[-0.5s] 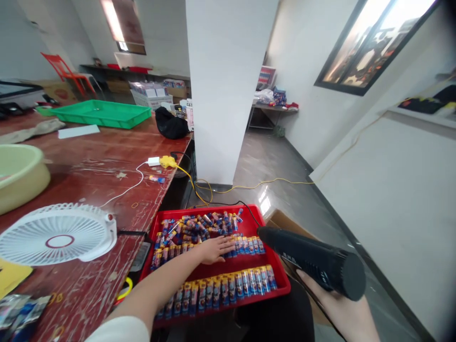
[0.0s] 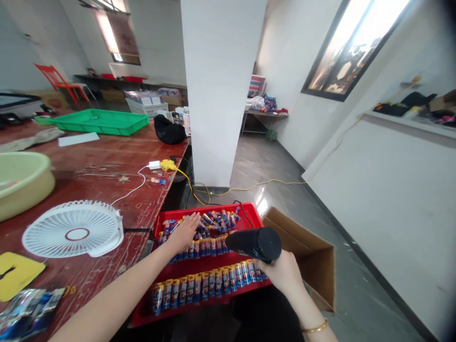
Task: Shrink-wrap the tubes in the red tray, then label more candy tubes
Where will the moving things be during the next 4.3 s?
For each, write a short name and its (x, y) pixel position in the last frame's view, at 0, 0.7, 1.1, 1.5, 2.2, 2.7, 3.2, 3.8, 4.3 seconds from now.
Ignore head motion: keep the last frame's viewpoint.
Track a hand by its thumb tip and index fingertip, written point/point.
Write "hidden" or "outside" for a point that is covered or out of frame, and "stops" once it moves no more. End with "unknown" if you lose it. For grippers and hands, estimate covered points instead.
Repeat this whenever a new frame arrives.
black heat gun: (256, 244) (266, 244) (299, 239) (329, 242) (286, 246) (274, 232) (289, 230) (261, 232) (288, 235)
row of blue and yellow candy tubes: (209, 247) (215, 241) (217, 237) (214, 235) (217, 236) (213, 238) (213, 240) (205, 243) (211, 241)
left hand: (195, 229)/(203, 217) (192, 232)/(200, 221) (231, 242)/(241, 236) (248, 253)/(257, 238) (211, 238)/(213, 224) (202, 237)/(200, 224) (188, 244)/(180, 236) (182, 256)/(181, 242) (218, 257)/(222, 240)
right hand: (263, 258)/(262, 253) (270, 258)/(269, 260) (296, 251)/(302, 260) (319, 250)/(327, 254) (285, 253)/(288, 259) (278, 246)/(283, 248) (291, 242)/(298, 246) (264, 242)/(269, 240) (284, 246)/(288, 250)

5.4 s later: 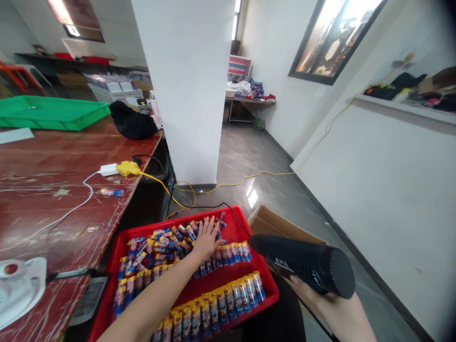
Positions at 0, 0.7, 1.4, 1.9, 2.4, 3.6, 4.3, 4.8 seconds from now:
black heat gun: (305, 264) (309, 263) hidden hidden (303, 271) (288, 252) (259, 256) (235, 261)
row of blue and yellow candy tubes: (187, 267) (189, 265) (184, 269) (186, 266) (188, 267) (186, 279) (167, 288) (164, 290)
left hand: (223, 244)/(223, 228) (233, 229)/(232, 220) (249, 261)/(249, 247) (237, 238)/(238, 223) (230, 271)/(241, 253) (179, 276)/(180, 260) (146, 305)/(147, 291) (137, 312)/(137, 299)

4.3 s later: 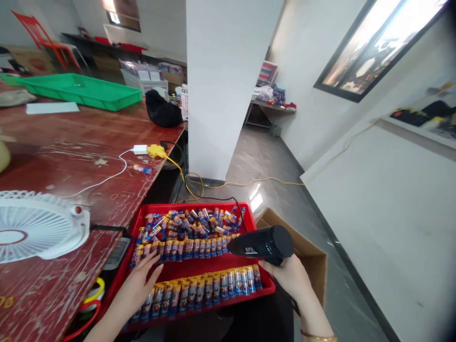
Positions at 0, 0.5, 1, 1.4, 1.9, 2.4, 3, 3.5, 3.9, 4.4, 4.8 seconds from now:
black heat gun: (264, 244) (242, 243) (246, 246) (245, 248) (240, 244) (262, 248) (246, 243) (200, 233) (220, 238) (203, 240) (171, 241)
left hand: (161, 265)/(160, 256) (152, 269)/(151, 261) (188, 249)/(158, 238) (179, 242)/(159, 238) (173, 212)/(169, 210) (188, 236)/(183, 234) (182, 238)/(180, 234) (145, 256)/(141, 252) (152, 248)/(146, 245) (143, 244)/(139, 240) (132, 332)/(146, 326)
right hand: (263, 259)/(267, 253) (243, 259)/(247, 254) (245, 260)/(249, 258) (244, 262)/(248, 258) (241, 259)/(245, 261) (256, 262)/(261, 264) (243, 256)/(247, 257) (199, 251)/(203, 242) (219, 254)/(223, 254) (205, 259)/(209, 249) (174, 259)/(180, 250)

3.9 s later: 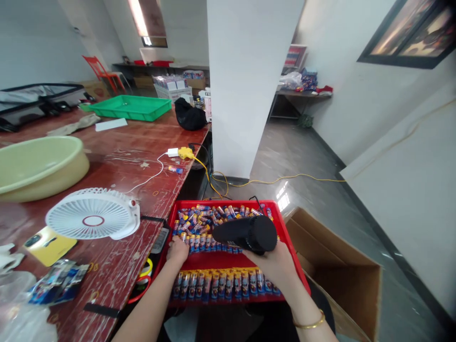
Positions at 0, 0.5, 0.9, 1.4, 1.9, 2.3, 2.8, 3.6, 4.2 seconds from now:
black heat gun: (248, 234) (231, 234) (203, 232) (250, 232) (290, 230) (301, 230) (275, 229) (319, 256) (305, 252)
row of blue and yellow candy tubes: (219, 246) (219, 246) (219, 246) (219, 246) (219, 246) (219, 246) (219, 246) (227, 236) hidden
left hand: (186, 238)/(181, 235) (180, 234)/(176, 230) (176, 305)/(186, 303) (173, 309)/(181, 311) (171, 291)/(175, 278) (176, 276)/(178, 265) (187, 264)/(187, 256) (233, 260)/(245, 244) unknown
right hand: (248, 249)/(252, 249) (234, 252)/(238, 244) (206, 249)/(211, 242) (254, 251)/(257, 242) (297, 249)/(302, 244) (309, 247)/(312, 244) (280, 247)/(286, 239) (316, 268)/(320, 273) (305, 268)/(307, 271)

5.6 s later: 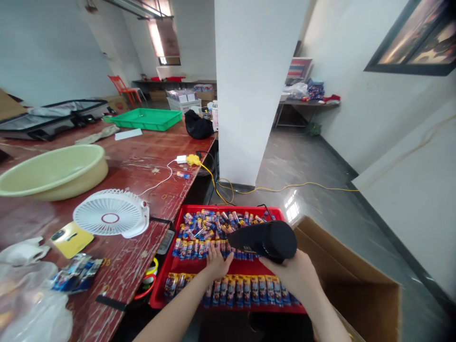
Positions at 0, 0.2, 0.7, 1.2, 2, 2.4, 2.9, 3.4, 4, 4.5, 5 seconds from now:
black heat gun: (266, 240) (240, 235) (251, 240) (237, 241) (276, 330) outside (253, 240) (291, 250) (288, 244) (284, 246) (312, 250)
row of blue and yellow candy tubes: (224, 250) (222, 251) (217, 249) (197, 260) (197, 260) (197, 260) (225, 257) (227, 244) stops
left hand: (231, 255)/(220, 246) (204, 267)/(198, 260) (208, 245)/(202, 236) (154, 321)/(163, 315) (148, 322)/(157, 319) (150, 324)/(153, 312) (200, 239)/(194, 236) (209, 241)/(200, 237) unknown
right hand: (265, 255)/(272, 258) (243, 252)/(247, 250) (252, 254)/(258, 253) (235, 256)/(242, 254) outside/(282, 338) outside (254, 257)/(261, 252) (287, 261)/(292, 267) (285, 256)/(289, 262) (281, 259)/(285, 264) (308, 260)/(314, 264)

